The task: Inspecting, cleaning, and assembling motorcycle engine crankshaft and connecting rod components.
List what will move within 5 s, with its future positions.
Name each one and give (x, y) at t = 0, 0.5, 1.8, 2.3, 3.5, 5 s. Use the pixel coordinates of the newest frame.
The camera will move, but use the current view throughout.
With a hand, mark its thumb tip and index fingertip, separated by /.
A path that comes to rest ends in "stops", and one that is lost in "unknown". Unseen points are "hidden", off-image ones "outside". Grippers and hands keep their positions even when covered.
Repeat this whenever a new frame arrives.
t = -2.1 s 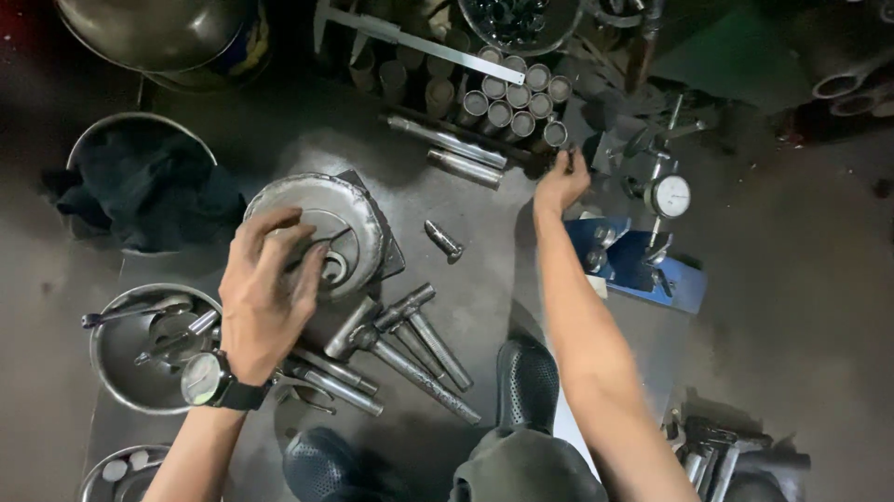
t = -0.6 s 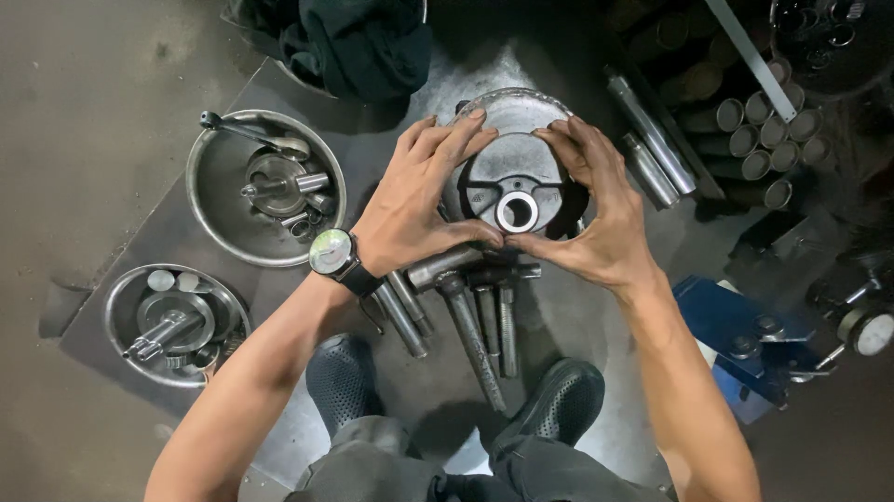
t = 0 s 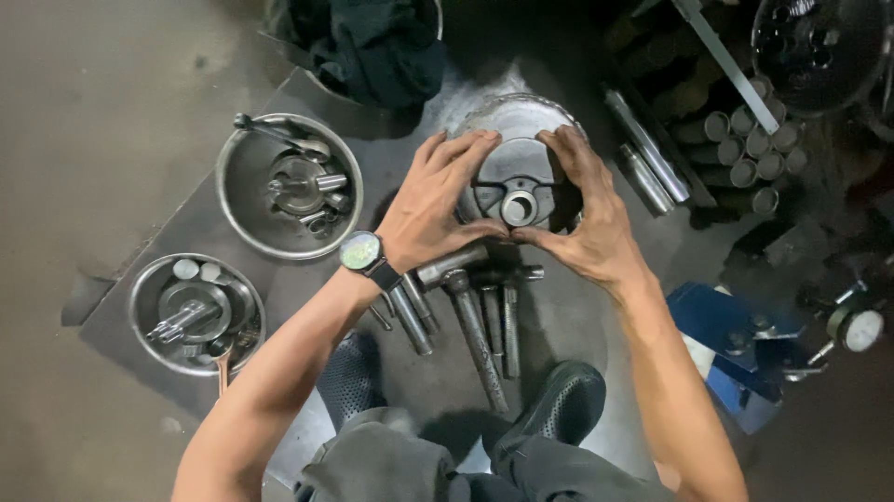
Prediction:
short steel crank pin: (331, 183) (331, 183) (494, 255) (542, 251) (492, 204) (528, 313)
large long-handled steel hammer: (471, 323) (471, 323) (471, 323) (471, 323) (588, 238) (603, 253)
left hand: (501, 234)/(494, 135) (250, 177)/(233, 157) (471, 293)/(490, 249) (540, 287)/(547, 236) (513, 245)/(506, 206) (516, 232)/(528, 118)
right hand: (512, 238)/(567, 129) (476, 264)/(477, 235) (511, 284)/(512, 240) (545, 280)/(559, 240) (586, 237)/(602, 217) (528, 329)/(527, 289)

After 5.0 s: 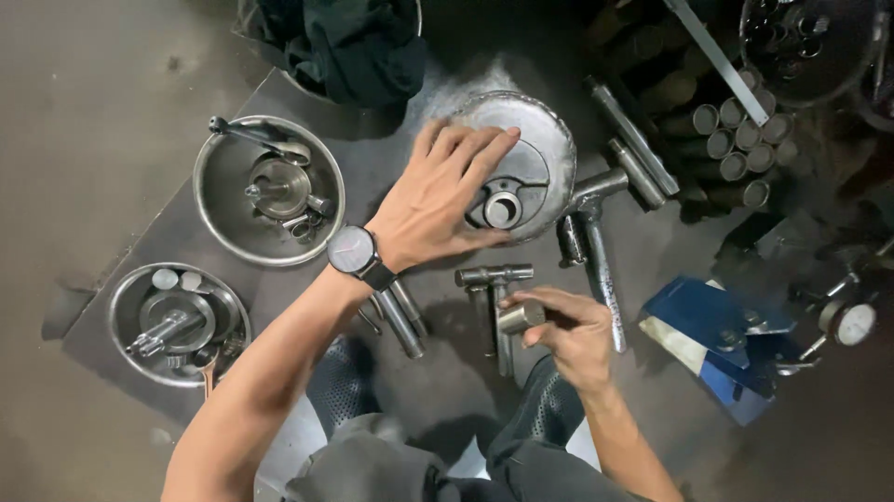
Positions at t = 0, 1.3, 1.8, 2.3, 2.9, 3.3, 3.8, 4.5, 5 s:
steel crankshaft half with round web: (507, 185) (505, 165) (486, 173) (479, 170) (480, 180) (479, 179) (480, 185) stops
short steel crank pin: (520, 317) (603, 219) (512, 237) (495, 222) (491, 223) (490, 224) (491, 231) (494, 240) (494, 239)
left hand: (504, 237)/(510, 122) (498, 228)/(488, 117) (483, 243)/(479, 211) (468, 233)/(480, 203) (477, 232)/(472, 204) (478, 228)/(472, 202) (480, 236)/(474, 210) stops
right hand: (520, 335)/(518, 293) (607, 239)/(622, 196) (510, 267)/(522, 222) (496, 257)/(510, 226) (493, 252)/(512, 223) (493, 254)/(512, 226) (499, 261)/(512, 234) (515, 271)/(514, 248) (513, 274)/(512, 249)

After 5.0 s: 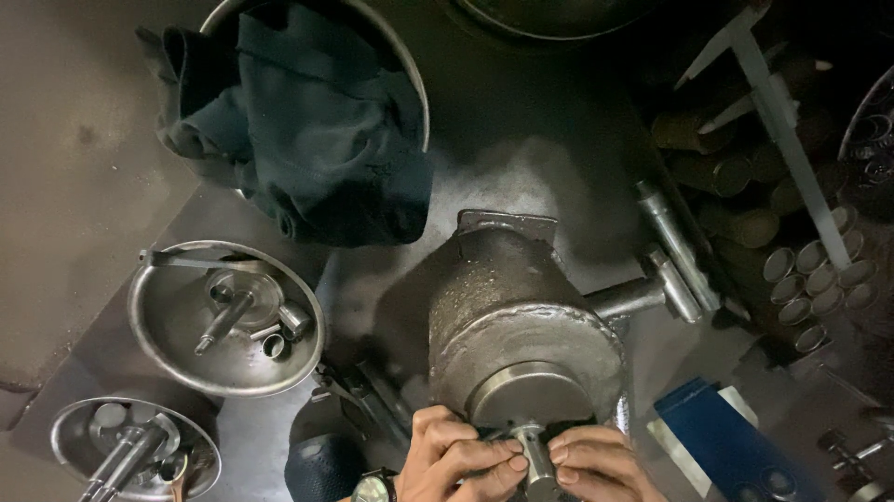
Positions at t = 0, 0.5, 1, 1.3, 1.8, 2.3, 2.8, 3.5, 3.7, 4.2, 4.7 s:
steel crankshaft half with round web: (529, 400) (534, 393) (567, 477) outside outside outside (529, 501) (534, 488) (551, 487) (567, 475) (584, 500)
short steel crank pin: (536, 462) (542, 455) (553, 493) (551, 491) outside outside (528, 483) (530, 472) (548, 473) (554, 461) (562, 496)
large long-handled steel hammer: (623, 314) (623, 314) (598, 303) (623, 317) outside outside outside hidden outside (672, 408) outside
left hand: (522, 477)/(520, 459) (506, 458)/(533, 432) (518, 414)/(533, 413) (521, 405)/(530, 404) (532, 416)/(542, 411) (534, 441)/(542, 425) (528, 412)/(533, 391) (530, 408)/(539, 386) (537, 407)/(544, 386) (543, 398)/(553, 378) (519, 419)/(556, 399)
right hand: (551, 483)/(556, 470) (536, 472)/(569, 449) (592, 323)/(610, 302) (621, 344)/(619, 336) outside outside outside outside outside (653, 373)/(663, 362) (613, 427)/(634, 408)

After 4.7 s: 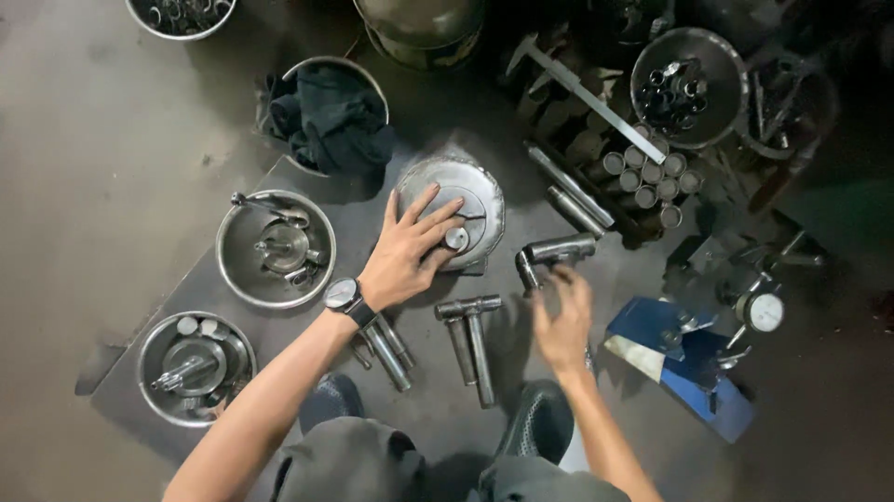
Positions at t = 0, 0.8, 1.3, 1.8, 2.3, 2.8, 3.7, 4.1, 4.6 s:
steel crankshaft half with round web: (460, 220) hidden hidden hidden (559, 292) stops
short steel crank pin: (457, 238) hidden hidden hidden hidden (495, 237) stops
olive green rag: hidden hidden hidden outside (619, 296) (565, 300) (612, 329) (615, 320) (562, 363)
left hand: (450, 254)/(462, 223) (664, 271)/(698, 228) (572, 220)/(583, 190) (825, 428)/outside (533, 209)/(514, 198) (562, 310)/(560, 291) (592, 331)/(568, 291) (534, 245)/(543, 237) (589, 267)/(596, 254)
right hand: (539, 292)/(548, 274) outside outside unknown

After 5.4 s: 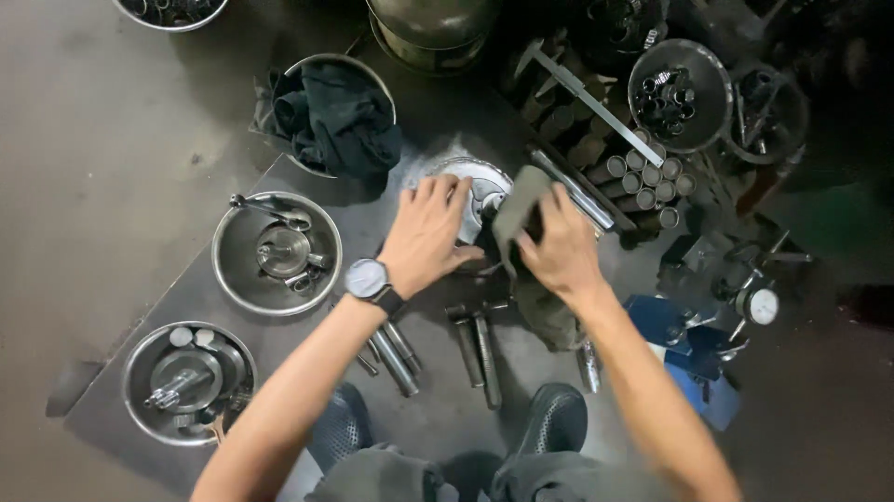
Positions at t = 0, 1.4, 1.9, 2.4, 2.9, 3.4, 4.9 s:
steel crankshaft half with round web: (481, 206) (472, 209) (479, 212) (490, 221) (463, 242) stops
olive green rag: (531, 251) (560, 237) (517, 257) (534, 284) (592, 279) (626, 272) (601, 339)
left hand: (476, 255)/(465, 179) (459, 256)/(461, 182) (462, 259)/(469, 187) (477, 249)/(484, 190) (624, 306)/(636, 261) (637, 381)/(633, 299) (567, 307)/(573, 290)
right hand: (522, 237)/(544, 197) (567, 226)/(560, 212) (505, 214)/(497, 215) (557, 275)/(552, 259) (664, 276)/(655, 259) (708, 249)/(698, 227) (639, 315)/(612, 293)

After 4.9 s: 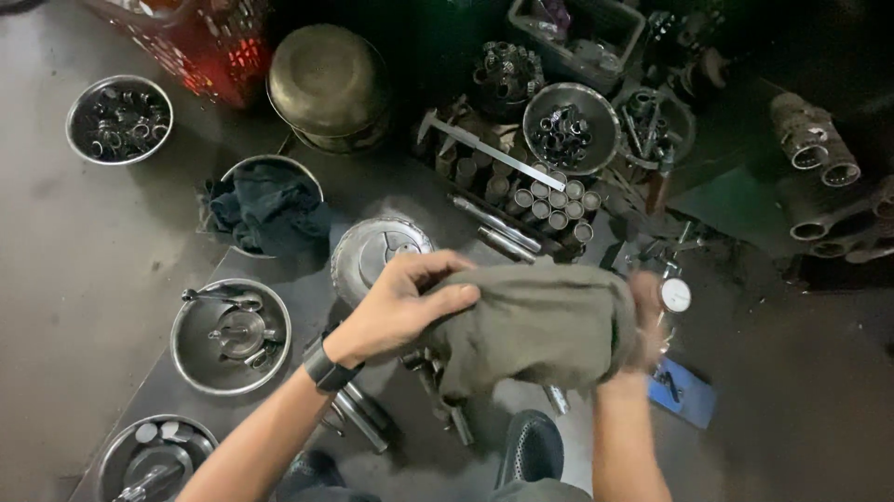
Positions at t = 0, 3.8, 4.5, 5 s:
olive green rag: (538, 323) hidden (540, 285) (495, 282)
dark steel connecting rod: (222, 297) (274, 298) (295, 279) (437, 306)
left hand: (473, 291)/(483, 279) (271, 291)/(271, 288) (314, 286)/(317, 287) (439, 319)/(442, 301)

